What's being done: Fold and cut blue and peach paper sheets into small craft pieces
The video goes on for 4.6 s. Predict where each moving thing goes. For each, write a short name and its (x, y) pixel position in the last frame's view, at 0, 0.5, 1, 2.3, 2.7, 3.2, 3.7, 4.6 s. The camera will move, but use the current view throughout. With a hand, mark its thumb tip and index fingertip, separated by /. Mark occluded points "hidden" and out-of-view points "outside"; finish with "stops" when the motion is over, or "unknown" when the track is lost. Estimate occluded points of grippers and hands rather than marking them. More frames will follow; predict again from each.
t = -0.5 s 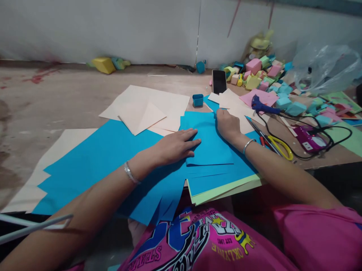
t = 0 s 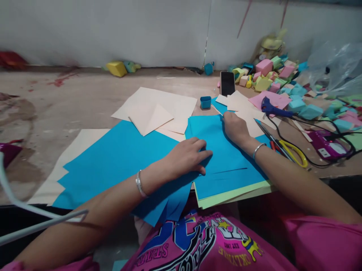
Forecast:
folded blue paper sheet: (219, 148) (218, 148) (220, 151) (218, 144) (229, 156) (223, 153) (219, 145) (220, 140)
left hand: (203, 171)/(210, 152) (205, 165)/(202, 128) (204, 157)/(196, 128) (135, 210)/(147, 190) (154, 199)/(164, 171) (199, 128)/(194, 130) (192, 126)/(186, 130) (215, 172)/(216, 137)
right hand: (227, 118)/(225, 120) (224, 120)/(223, 122) (226, 120)/(224, 121) (226, 118)/(225, 119) (219, 120)/(220, 122) (201, 125)/(199, 125) (231, 121)/(232, 124) (216, 148)/(214, 152)

